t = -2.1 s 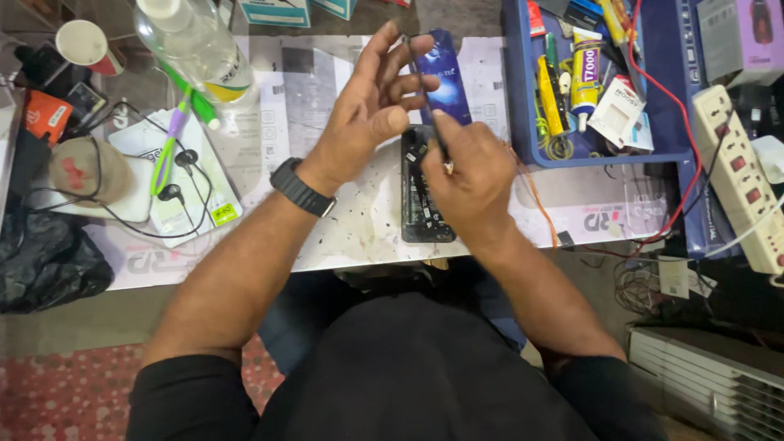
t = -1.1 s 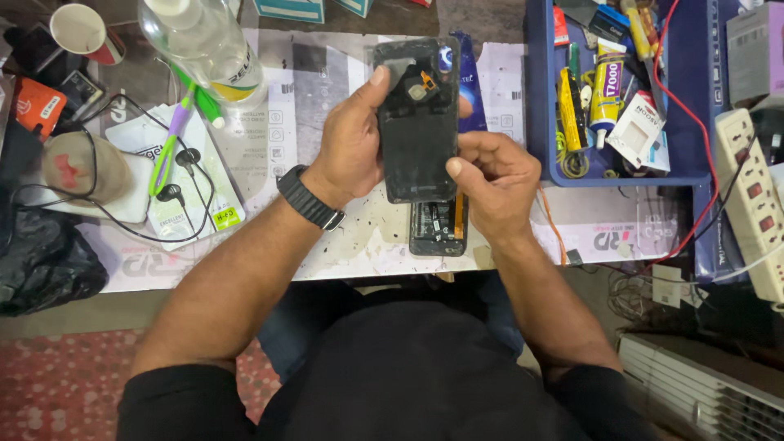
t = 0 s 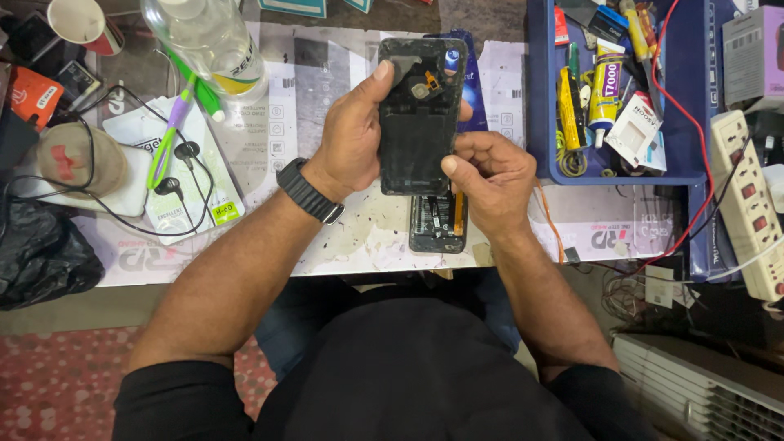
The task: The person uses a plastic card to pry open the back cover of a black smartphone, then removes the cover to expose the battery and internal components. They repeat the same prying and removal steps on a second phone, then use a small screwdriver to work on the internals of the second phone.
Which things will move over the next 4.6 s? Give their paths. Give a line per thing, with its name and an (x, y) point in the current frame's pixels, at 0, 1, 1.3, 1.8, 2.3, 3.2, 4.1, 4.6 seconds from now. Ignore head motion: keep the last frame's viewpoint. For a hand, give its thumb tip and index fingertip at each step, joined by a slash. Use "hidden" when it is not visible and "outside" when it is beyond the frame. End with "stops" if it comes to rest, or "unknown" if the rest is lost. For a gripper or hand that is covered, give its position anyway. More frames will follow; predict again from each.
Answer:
black phone back cover: (419, 116) (413, 145) (366, 133) (378, 131) (374, 132) (395, 120) stops
opened smartphone with exposed battery: (439, 202) (439, 202) (439, 202) (444, 182) (435, 181) (454, 120) (405, 119) (466, 116)
left hand: (380, 63)/(447, 77) (369, 83)/(420, 111) (358, 72)/(394, 99) (392, 74)/(413, 92) (379, 69)/(406, 91) (381, 59)/(425, 65) (359, 83)/(433, 38) (341, 53)/(411, 46)
right hand: (448, 161)/(453, 145) (450, 156)/(455, 139) (485, 156)/(504, 132) (419, 232)/(473, 157) (436, 218)/(477, 199) (451, 151)/(471, 136) (389, 190)/(417, 121) (511, 151)/(456, 121)

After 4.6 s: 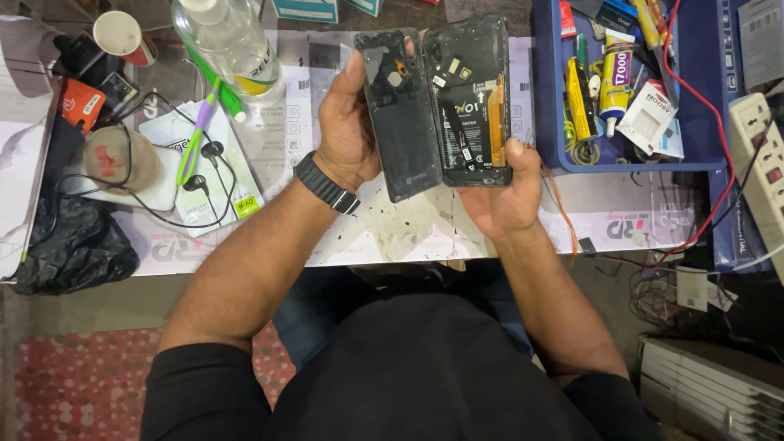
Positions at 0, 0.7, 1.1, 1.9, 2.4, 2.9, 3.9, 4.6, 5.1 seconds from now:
black phone back cover: (399, 115) (430, 105) (407, 111) (358, 169) stops
opened smartphone with exposed battery: (469, 102) (525, 104) (518, 107) (470, 116) (469, 122) (465, 125) (450, 112) (456, 108) (450, 119)
left hand: (351, 50)/(417, 41) (403, 75)/(415, 49) (393, 71)/(400, 62) (430, 104)/(446, 81) (434, 115)/(451, 55) (436, 123)/(452, 75) (438, 128)/(433, 85) (436, 124)/(435, 53) (437, 120)/(431, 102)
right hand: (517, 138)/(463, 112) (573, 147)/(512, 118) (568, 143)/(504, 123) (476, 168)/(466, 129) (475, 148)/(469, 112) (483, 142)/(465, 120) (461, 155)/(465, 109) (464, 164)/(462, 105) (471, 164)/(462, 109)

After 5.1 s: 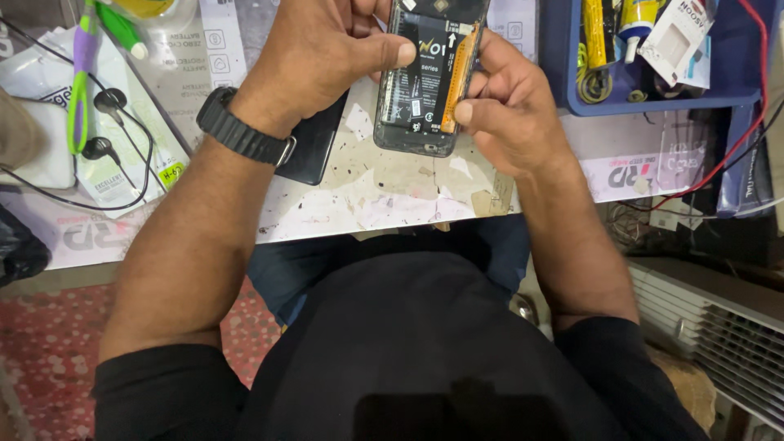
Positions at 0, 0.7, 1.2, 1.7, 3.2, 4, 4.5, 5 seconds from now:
opened smartphone with exposed battery: (430, 59) (434, 52) (444, 33) (442, 30) (445, 36) (448, 36) (453, 39) (457, 43)
left hand: (412, 51)/(404, 25) (421, 79)/(406, 27) (416, 81)/outside (417, 77)/outside (420, 77)/(435, 4) (411, 79)/(438, 3) (415, 85)/(440, 17) (422, 98)/(440, 31)
right hand: (458, 112)/(446, 32) (449, 107)/(450, 29) (450, 100)/(445, 43) (455, 92)/(448, 44) (460, 92)/(451, 46) (460, 94)/(452, 43) (467, 99)/(458, 52) (474, 103)/(465, 51)

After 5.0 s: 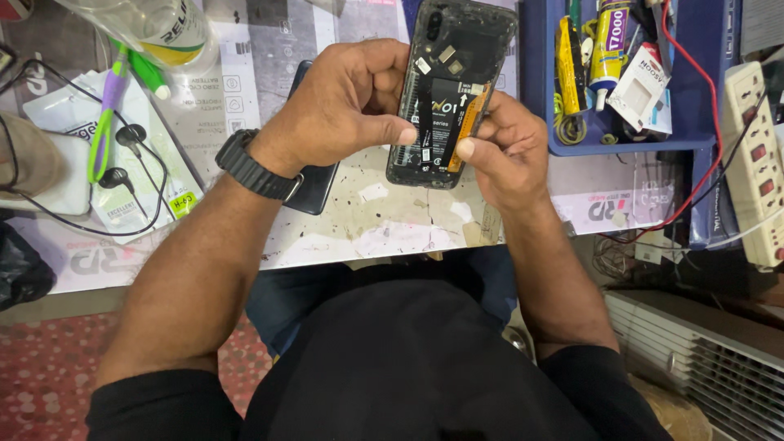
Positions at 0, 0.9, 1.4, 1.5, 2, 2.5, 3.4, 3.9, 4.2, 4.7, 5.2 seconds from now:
opened smartphone with exposed battery: (448, 93) (449, 96) (448, 94) (448, 93) (450, 96) (449, 100) (446, 103) (430, 115) (430, 117) (434, 117) (422, 127)
left hand: (418, 138)/(434, 83) (394, 128)/(430, 86) (402, 124)/(423, 94) (404, 124)/(425, 92) (409, 129)/(428, 97) (418, 128)/(410, 110) (426, 129)/(416, 107) (412, 107)/(403, 108) (412, 108)/(393, 115) (411, 117)/(421, 79) (381, 83)/(357, 64)
right hand: (464, 144)/(456, 99) (466, 144)/(456, 98) (465, 141)/(457, 98) (465, 140)/(458, 98) (463, 147)/(457, 107) (457, 150)/(454, 111) (460, 148)/(452, 114) (470, 130)/(472, 66) (470, 130)/(471, 66) (469, 132)/(461, 78) (445, 134)/(442, 80)

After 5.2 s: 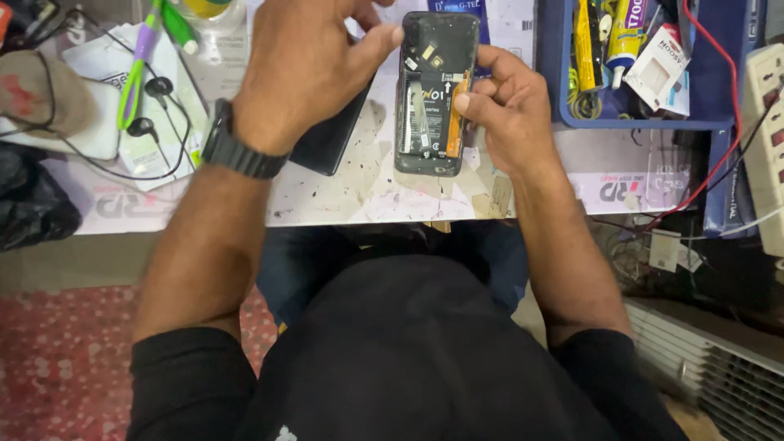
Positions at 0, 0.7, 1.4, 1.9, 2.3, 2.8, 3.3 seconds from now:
black phone back cover: (331, 123) (341, 93) (312, 90) (302, 93) stops
opened smartphone with exposed battery: (436, 94) (423, 130) (416, 133) stops
left hand: (398, 36)/(376, 18) (347, 142)/(334, 97) (324, 120)/(316, 83) (380, 146)/(387, 127) (382, 144)/(388, 130) (379, 141)/(385, 131) (373, 142)/(387, 131)
right hand: (458, 99)/(458, 47) (444, 134)/(461, 69) (443, 136)/(453, 72) (472, 156)/(472, 131) (454, 192)/(457, 175) (488, 165)/(492, 156) (600, 172)/(612, 164)

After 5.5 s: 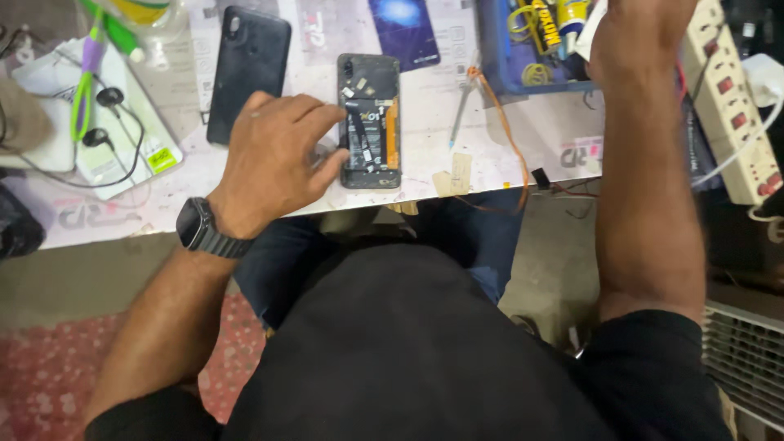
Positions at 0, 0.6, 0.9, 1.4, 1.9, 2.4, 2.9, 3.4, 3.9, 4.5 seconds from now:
opened smartphone with exposed battery: (369, 120) (369, 120) (372, 116) (381, 108) (375, 89) (379, 81) (375, 94) (375, 94) (370, 60) (374, 57)
small yellow-green screwdriver: hidden (393, 26) (404, 50) (420, 33) outside (433, 47) (436, 61) (424, 40) (408, 13) (418, 15)
left hand: (343, 153)/(342, 115) (356, 195)/(350, 140) (355, 194)/(349, 142) (340, 107)/(313, 37) (355, 98)/(375, 74) (349, 94)/(371, 62) (353, 90)/(348, 97) (354, 90)/(351, 93) (355, 97)/(369, 54) (355, 93)/(369, 47)
right hand: outside (396, 47)/(402, 41) (382, 74)/(395, 44) (385, 50)/(393, 40) (392, 14)/(397, 21) (420, 25)/(426, 43) (424, 36)/(431, 61) unknown

